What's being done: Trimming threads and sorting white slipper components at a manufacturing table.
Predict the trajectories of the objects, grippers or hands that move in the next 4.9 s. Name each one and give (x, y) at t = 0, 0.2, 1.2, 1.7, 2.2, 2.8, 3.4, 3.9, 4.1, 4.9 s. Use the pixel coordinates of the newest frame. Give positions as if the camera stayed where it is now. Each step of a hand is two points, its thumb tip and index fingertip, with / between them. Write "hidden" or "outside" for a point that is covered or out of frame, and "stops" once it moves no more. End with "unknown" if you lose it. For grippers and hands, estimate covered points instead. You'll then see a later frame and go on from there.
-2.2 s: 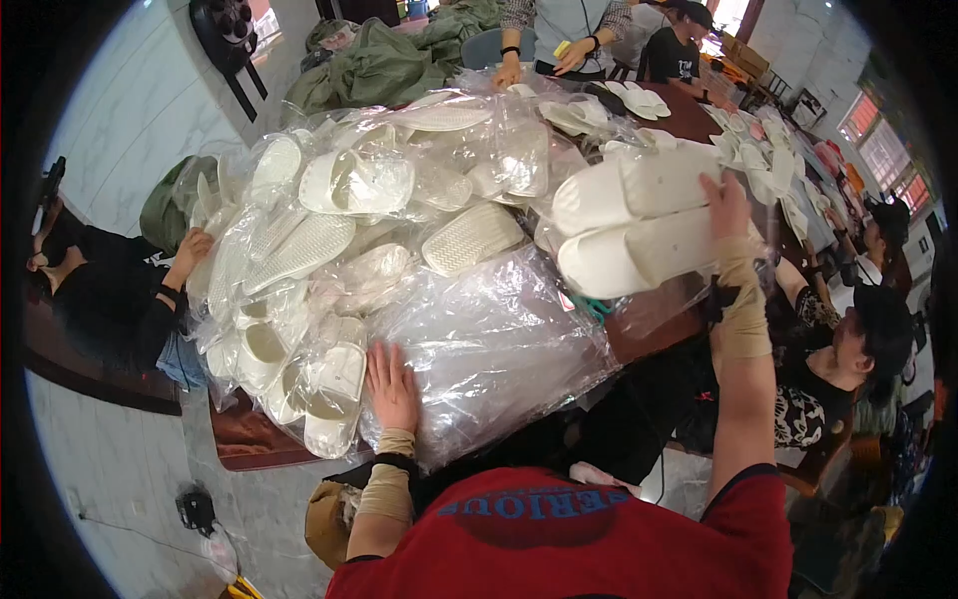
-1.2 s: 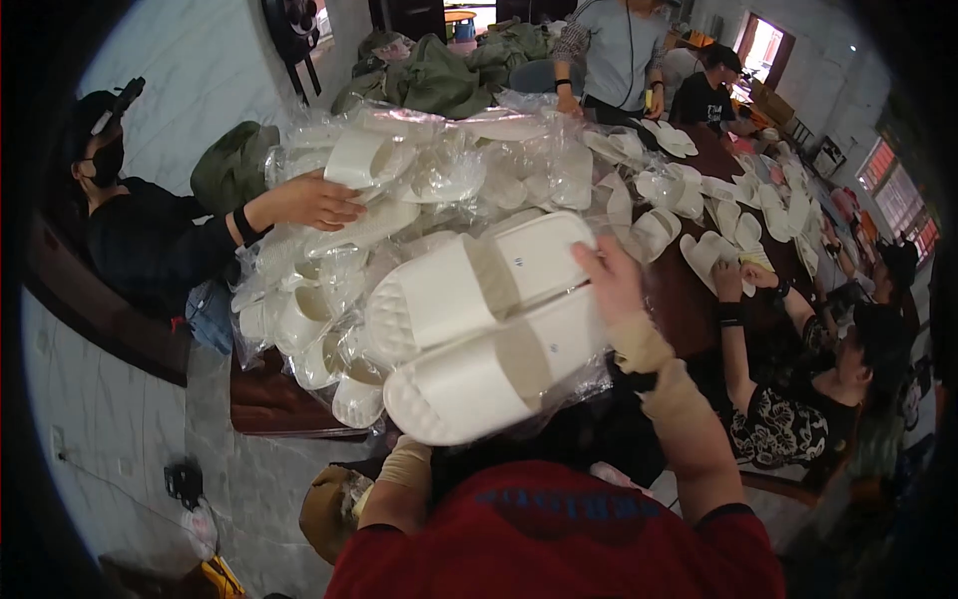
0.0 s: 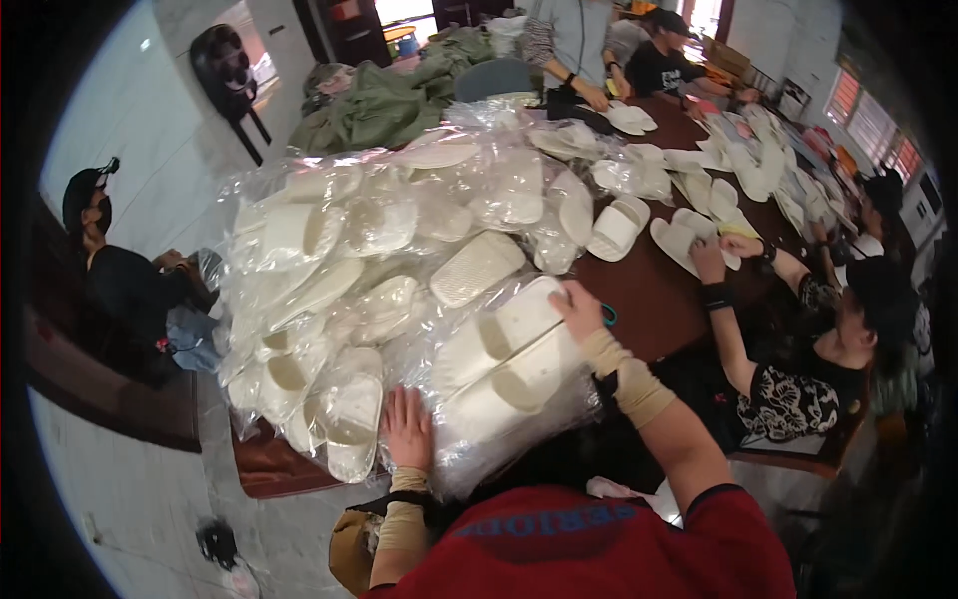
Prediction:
pair of white slippers: (506, 359) (595, 285) hidden hidden hidden hidden hidden hidden hidden hidden
pair of white slippers: hidden hidden (580, 192) (474, 324) (470, 356) (474, 359) (465, 364) (485, 391) (476, 395) (549, 374)
clear plastic bag: hidden hidden (579, 182) (492, 280) (490, 350) (487, 351) (473, 362) (484, 392) (473, 397) (497, 394)
left hand: (421, 419)/(409, 398) (425, 418)/(412, 394) (427, 422)/(414, 398) (427, 416)/(413, 392) (423, 419)/(410, 396) (426, 420)/(413, 397) (428, 422)/(418, 394) (401, 423)/(383, 396) (411, 418)/(394, 393) (425, 409)/(408, 385)
right hand: (540, 299)/(551, 292) (664, 243)/(669, 243) (576, 152)/(570, 146) (561, 120)/(520, 125) (576, 303)/(569, 306) (539, 366)/(549, 346) (520, 344)/(518, 323) (533, 354)/(532, 340) (518, 358)/(520, 342) (614, 352)/(588, 327)

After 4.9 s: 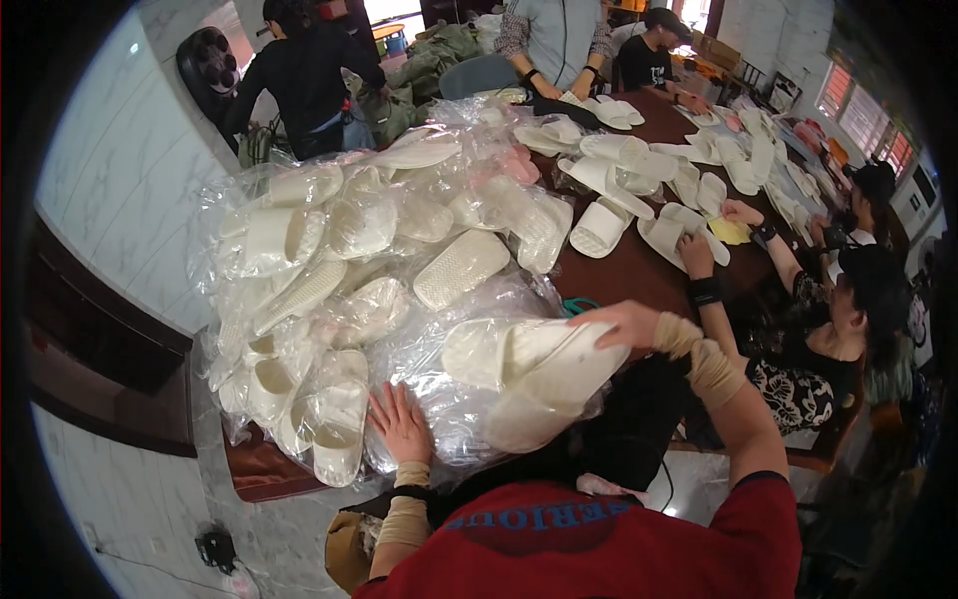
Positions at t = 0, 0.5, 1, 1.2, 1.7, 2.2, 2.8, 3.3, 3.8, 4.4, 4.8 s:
pair of white slippers: (536, 371) (622, 175) (608, 153) (608, 153) hidden hidden hidden hidden hidden hidden hidden
white slipper: hidden hidden hidden hidden (630, 157) (476, 172) (462, 428) stops
white slipper: hidden hidden hidden hidden hidden (556, 155) (433, 379) (445, 377) stops
clear plastic bag: hidden hidden hidden (579, 166) (630, 145) (536, 135) (471, 378) (474, 389) (465, 399) stops
right hand: (601, 348)/(575, 324) (686, 171)/(673, 150) (592, 184)/(584, 170) (570, 190)/(560, 175) (633, 98)/(631, 100) outside (565, 254)/(556, 261) (532, 344)/(527, 345) (507, 367)/(520, 372) (495, 349)/(502, 364) (501, 362)/(500, 372)

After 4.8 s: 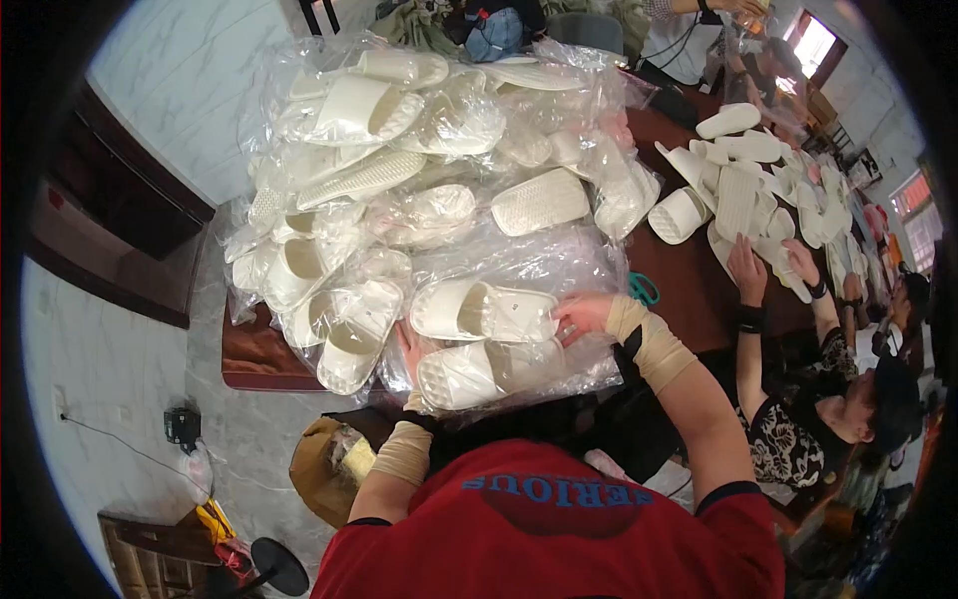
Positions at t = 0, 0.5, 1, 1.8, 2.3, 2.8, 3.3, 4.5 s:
white slipper: (488, 371) (482, 374) (502, 354) (506, 355) (629, 285) (533, 337) stops
white slipper: (482, 311) (480, 315) (492, 288) (508, 297) (647, 192) (521, 278) stops
teal-handled scissors: (641, 289) (641, 289) (641, 289) (641, 289) (637, 289) (633, 289) (627, 288) (548, 354)
right hand: (549, 311)/(542, 320) (533, 334)/(529, 336) (545, 320)/(536, 294) (560, 314)/(557, 282) (709, 271)/(709, 236) (635, 285)/(639, 276) (634, 306)/(638, 279) (549, 367)/(552, 326)

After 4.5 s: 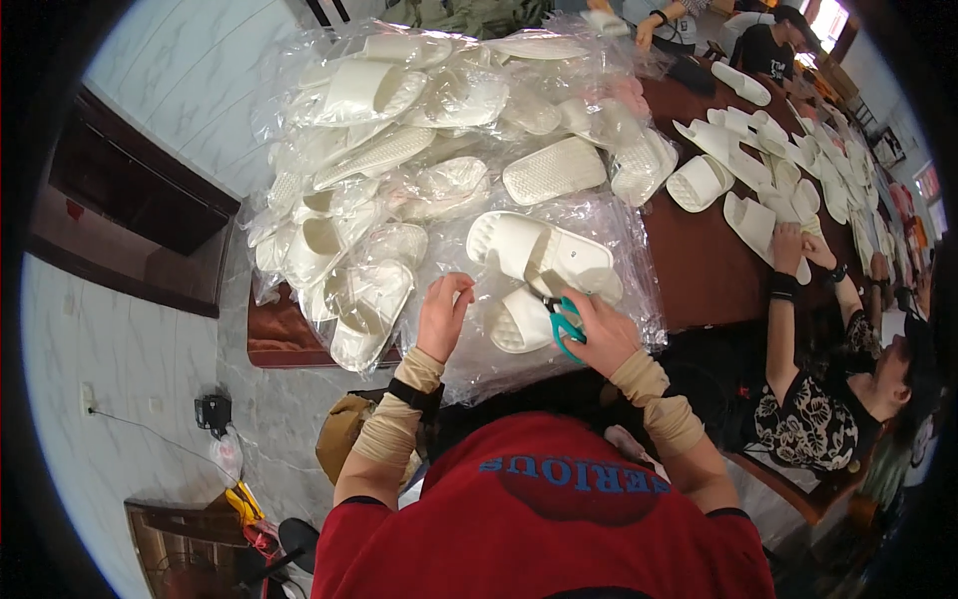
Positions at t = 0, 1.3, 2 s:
white slipper: (542, 314) (542, 314) (562, 328)
teal-handled scissors: (563, 320) (636, 254) (660, 266)
left hand: (470, 294)/(470, 284) (308, 474)/(304, 471) (483, 279)/(480, 250)
right hand: (567, 335)/(568, 292) (637, 252)/(637, 236) (579, 321)/(582, 310)

